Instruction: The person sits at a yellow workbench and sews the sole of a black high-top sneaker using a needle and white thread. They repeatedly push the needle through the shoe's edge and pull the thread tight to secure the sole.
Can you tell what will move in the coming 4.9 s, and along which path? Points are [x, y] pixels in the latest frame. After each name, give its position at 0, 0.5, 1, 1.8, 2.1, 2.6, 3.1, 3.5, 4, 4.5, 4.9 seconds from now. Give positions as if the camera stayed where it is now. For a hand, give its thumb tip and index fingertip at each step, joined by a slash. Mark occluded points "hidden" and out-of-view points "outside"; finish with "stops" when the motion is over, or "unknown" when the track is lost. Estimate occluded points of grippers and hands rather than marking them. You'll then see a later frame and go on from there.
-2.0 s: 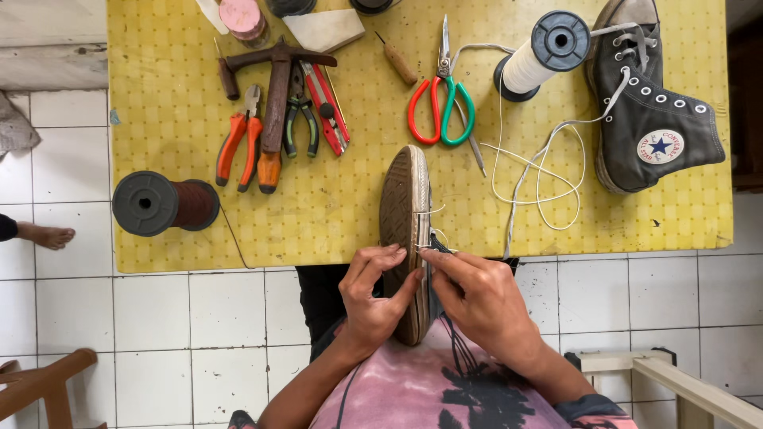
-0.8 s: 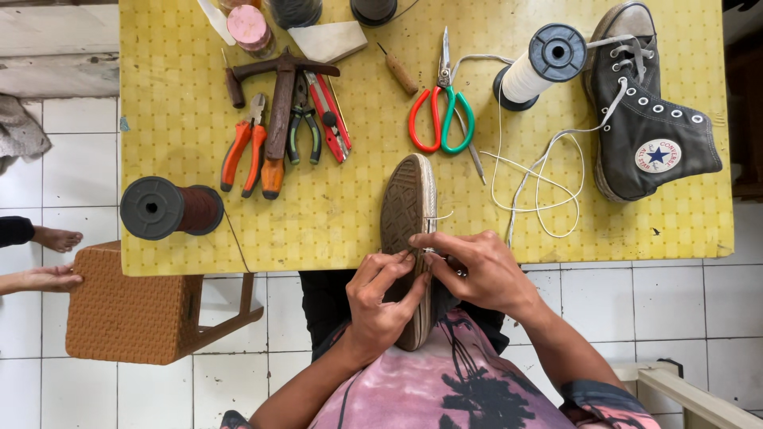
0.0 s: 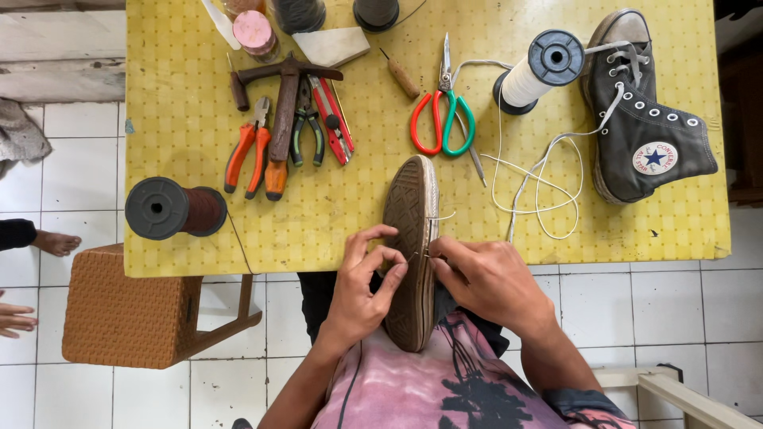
stitching awl needle: [430, 256] hidden hidden [480, 250] [458, 288] hidden hidden hidden hidden hidden hidden
length of white sewing thread: hidden hidden [459, 241] [459, 241] [459, 241] [459, 241] [447, 242] [490, 283] [490, 282] [441, 252] [435, 255]
length of thin brown thread: [405, 257] hidden hidden hidden hidden hidden hidden hidden hidden hidden [355, 227]
left hand: [402, 260]/[402, 267] [422, 255]/[424, 254] [425, 264]/[429, 255] [446, 256]/[424, 229] [418, 254]/[431, 243] [404, 261]/[429, 246] [409, 263]/[426, 243] [402, 250]/[416, 242] [397, 248]/[405, 241] [395, 247]/[411, 238] [304, 220]/[323, 214]
right hand: [437, 261]/[440, 259] [453, 264]/[450, 266] [448, 258]/[444, 251] [505, 254]/[492, 254] [480, 261]/[474, 272] [488, 297]/[468, 241] [450, 246]/[449, 244] [529, 321]/[537, 327] [649, 308]/[650, 280] [412, 265]/[443, 236] [412, 261]/[450, 272]

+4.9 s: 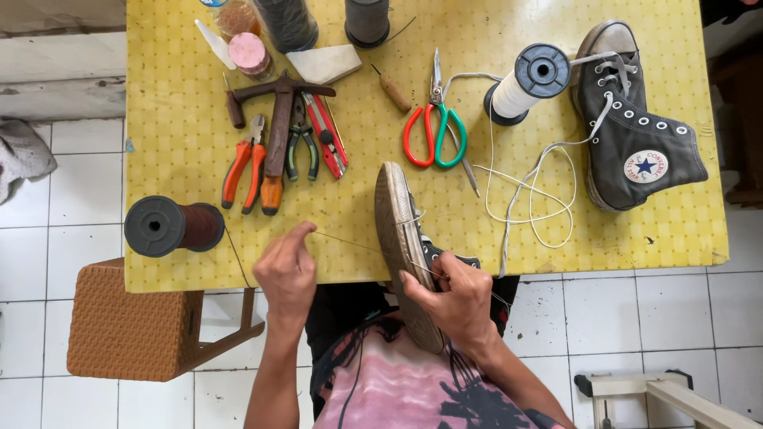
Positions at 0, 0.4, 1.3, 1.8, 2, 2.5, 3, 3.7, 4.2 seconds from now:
length of white sewing thread: [423, 268] [496, 297] [486, 290] [488, 292] [490, 296] [492, 298] [450, 253] [419, 262] [417, 260]
length of thin brown thread: [346, 241] [392, 256] hidden hidden hidden hidden [370, 224] stops
left hand: [294, 235]/[313, 229] [327, 276]/[316, 285] [386, 257]/[392, 258] [392, 256]/[393, 259] [394, 258]/[395, 260] [357, 242]/[352, 254] [424, 283]/[401, 261] [418, 280]/[401, 264] [418, 280]/[401, 265]
right hand: [401, 274]/[439, 284] [406, 274]/[429, 290] [394, 267]/[424, 294] [393, 266]/[420, 283] [394, 268]/[419, 283] [406, 266]/[417, 280] [478, 245]/[470, 225] [427, 277]/[419, 265] [427, 276]/[418, 266]

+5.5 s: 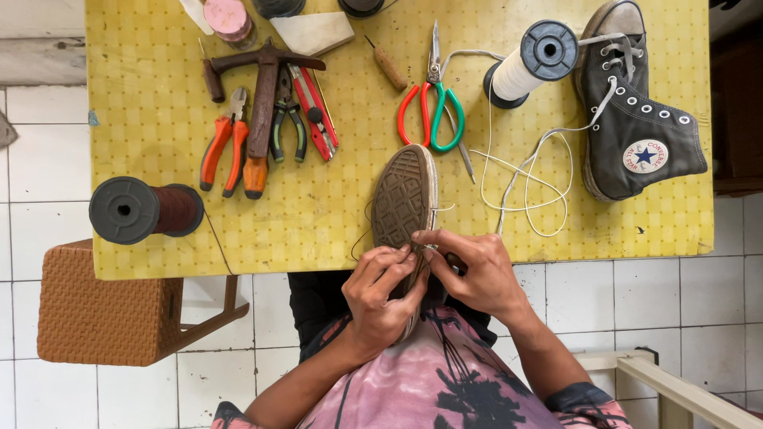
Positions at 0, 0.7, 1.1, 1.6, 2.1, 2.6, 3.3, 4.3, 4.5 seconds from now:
black high-top sneaker with brown sole: [404, 242] [402, 249] [405, 248] [407, 250] [416, 249] [425, 250] [419, 248] [413, 247] [411, 247]
stitching awl needle: [436, 250] [443, 254] [432, 250] [448, 251] [466, 253] [484, 255] hidden hidden hidden
length of white sewing thread: hidden hidden hidden hidden hidden hidden [446, 252] [550, 259] [565, 261]
length of thin brown thread: [356, 244] [389, 249] [411, 252] [436, 262] [462, 273] [486, 282] hidden hidden hidden
left hand: [424, 261]/[417, 263] [397, 241]/[402, 221] [392, 259]/[394, 267] [415, 258]/[421, 258] [435, 261]/[426, 232] [443, 258]/[430, 237] [404, 246]/[428, 230] [376, 241]/[391, 232] [375, 240]/[389, 232]
right hand: [429, 250]/[417, 241] [434, 252]/[432, 250] [444, 256]/[446, 258] [441, 252]/[435, 258] [449, 251]/[438, 253] [519, 257]/[506, 258] [467, 282]/[456, 275] unknown

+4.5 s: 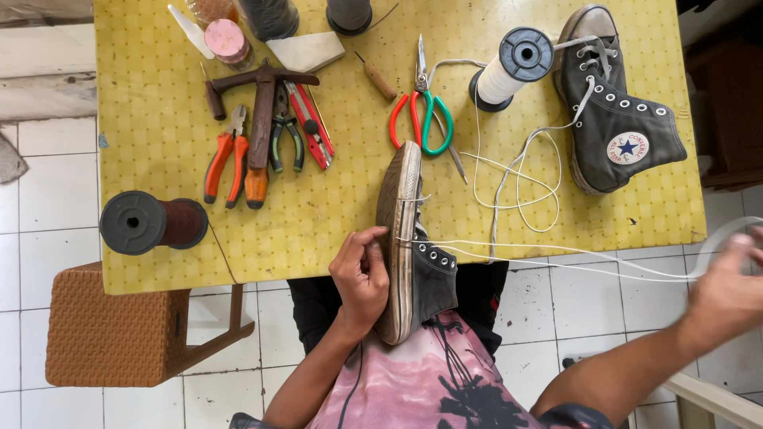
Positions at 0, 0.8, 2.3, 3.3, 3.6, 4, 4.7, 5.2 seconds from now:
length of white sewing thread: [560, 255] [581, 240] [422, 242] hidden hidden [422, 240] [432, 238] [432, 237]
left hand: [372, 240]/[385, 231] [370, 236]/[388, 230] [388, 246]/[403, 243] [398, 241]/[403, 245] [377, 229]/[375, 238] [424, 271]/[393, 249] [418, 264]/[399, 251] [419, 263]/[401, 251]
right hand: [710, 235]/[707, 236] [618, 212]/[624, 199] [401, 252]/[419, 241] [401, 249]/[420, 251] [405, 253]/[418, 251] [441, 248]/[432, 239] [424, 256]/[417, 257] [428, 256]/[419, 257]

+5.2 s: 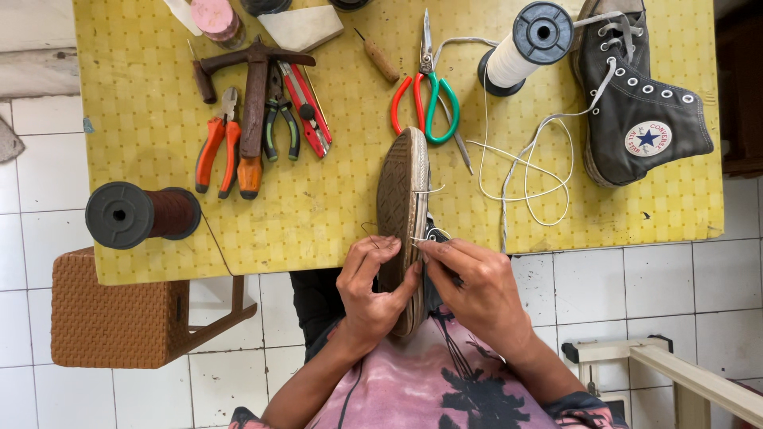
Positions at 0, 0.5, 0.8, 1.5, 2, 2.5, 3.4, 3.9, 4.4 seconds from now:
stitching awl needle: [423, 242] [427, 242] [429, 242] [434, 242] [435, 241] [431, 240] [459, 246] [475, 249] [458, 277]
length of thin brown thread: [370, 231] hidden hidden hidden [404, 238] hidden hidden hidden hidden
left hand: [420, 260]/[401, 247] [423, 258]/[408, 249] [422, 257]/[408, 249] [423, 259]/[410, 250] [395, 233]/[392, 233] [420, 236]/[420, 237] [435, 256]/[420, 209] [437, 250]/[417, 218] [411, 236]/[422, 226]
right hand: [430, 253]/[420, 254] [431, 250]/[436, 264] [432, 247]/[405, 231] [421, 242]/[411, 234] [430, 244]/[432, 236] [451, 247]/[450, 250] [441, 243]/[428, 241] [497, 249]/[483, 256] [466, 244]/[461, 257]

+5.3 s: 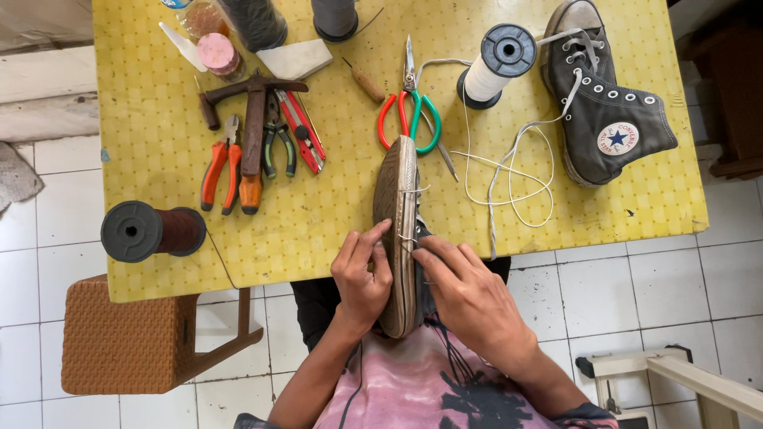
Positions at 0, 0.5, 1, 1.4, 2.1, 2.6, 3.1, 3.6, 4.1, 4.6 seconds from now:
length of white sewing thread: [408, 240] [465, 209] [422, 224] [409, 218] [419, 244] [404, 244] [400, 248] [411, 240] [395, 250] [394, 251]
left hand: [373, 239]/[387, 221] [376, 239]/[387, 221] [371, 236]/[385, 222] [369, 236]/[384, 222] [374, 235]/[386, 222] [328, 230]/[348, 226] [344, 263]/[345, 275] [400, 254]/[381, 234] [389, 252]/[382, 243] [382, 258]/[384, 224]
right hand: [431, 272]/[417, 251] [511, 229]/[519, 183] [754, 209]/[757, 192] [426, 236]/[424, 218] [433, 238]/[444, 202] [385, 255]/[418, 266] [393, 258]/[419, 276] [389, 269]/[402, 237] [380, 261]/[399, 271] [374, 265]/[402, 270]

